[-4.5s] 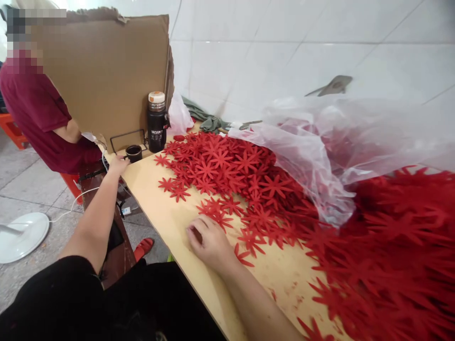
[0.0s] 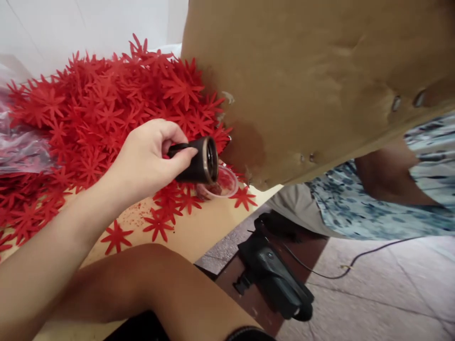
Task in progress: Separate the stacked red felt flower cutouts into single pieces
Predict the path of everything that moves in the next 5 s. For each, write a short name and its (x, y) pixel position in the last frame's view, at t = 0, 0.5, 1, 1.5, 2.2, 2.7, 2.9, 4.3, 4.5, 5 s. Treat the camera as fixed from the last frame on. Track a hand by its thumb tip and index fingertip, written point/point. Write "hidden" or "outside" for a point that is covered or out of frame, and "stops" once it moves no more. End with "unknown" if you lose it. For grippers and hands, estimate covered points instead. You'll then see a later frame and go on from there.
black thermos cup lid: (196, 161) (217, 155) (243, 148) outside hidden hidden hidden hidden hidden hidden
left hand: (190, 151)/(184, 154) (234, 163)/(226, 175) (218, 162)/(207, 176) outside unknown

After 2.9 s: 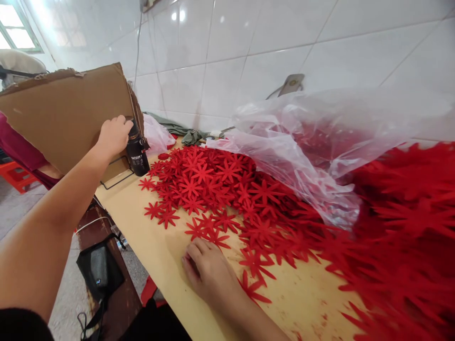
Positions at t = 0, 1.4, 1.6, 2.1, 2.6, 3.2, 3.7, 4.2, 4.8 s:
black thermos flask: (137, 154) (136, 153) (137, 152) (137, 152) (146, 161) (146, 161) (146, 161) (146, 161) hidden
left hand: (130, 136)/(131, 130) (148, 160)/(133, 155) (150, 159)/(134, 156) (148, 164)/(136, 161) (167, 193)/(165, 184) (176, 190)/(185, 176) (320, 321)/(355, 333) (300, 301)/(321, 316) (316, 297)/(329, 304)
right hand: (188, 257)/(189, 262) (189, 257)/(191, 263) (189, 256)/(191, 263) (190, 256)/(191, 263) (194, 256)/(197, 260) (347, 337)/(344, 324) (321, 216)/(310, 210) (245, 198)/(243, 198) unknown

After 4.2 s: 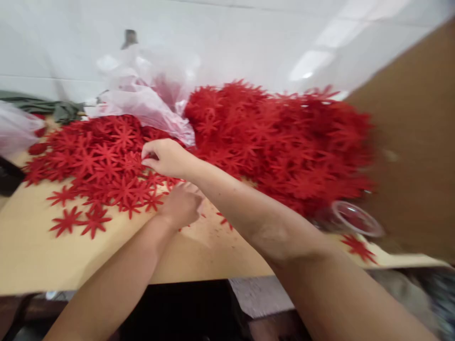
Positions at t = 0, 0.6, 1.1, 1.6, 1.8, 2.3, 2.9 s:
small stack of red felt flowers: (151, 155) (364, 204) (376, 208) (371, 205) (369, 203) (359, 203) (418, 179)
left hand: (197, 203)/(205, 202) (201, 195)/(205, 194) (196, 192)/(198, 191) (197, 195)/(198, 194) (199, 196)/(200, 196) (199, 197)/(199, 197) (203, 192)/(203, 188)
right hand: (145, 160)/(144, 161) (388, 205)/(381, 209) (395, 208)/(401, 219) unknown

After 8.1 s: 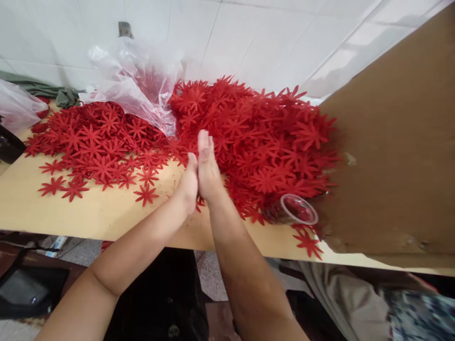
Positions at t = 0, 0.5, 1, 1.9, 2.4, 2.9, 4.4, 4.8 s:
small stack of red felt flowers: hidden (195, 184) (195, 183) (188, 174) (186, 173) hidden (196, 171) (189, 167)
right hand: (203, 156)/(196, 135) (190, 165)/(190, 124) (204, 155)/(204, 122) (193, 144)/(199, 125) (189, 156)/(200, 124) (163, 165)/(166, 135) unknown

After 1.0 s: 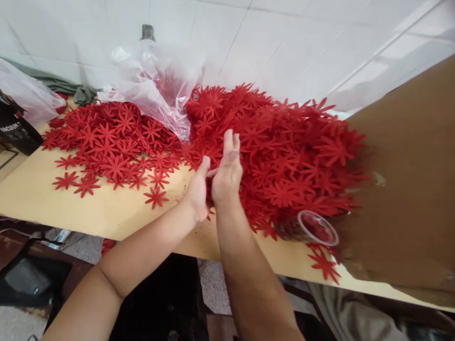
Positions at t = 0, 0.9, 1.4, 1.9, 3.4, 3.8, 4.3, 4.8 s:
small stack of red felt flowers: (210, 189) (201, 180) (201, 179) hidden (209, 177) (203, 173) (206, 164) (208, 160)
left hand: (203, 154)/(229, 157) (192, 149)/(217, 146) (188, 149)/(216, 150) (176, 149)/(200, 145) (202, 168)/(206, 168) (200, 163)/(204, 161) (204, 167)/(204, 163) (197, 162)/(194, 159)
right hand: (224, 162)/(226, 128) (211, 149)/(217, 130) (207, 161)/(220, 129) (179, 169)/(183, 138) unknown

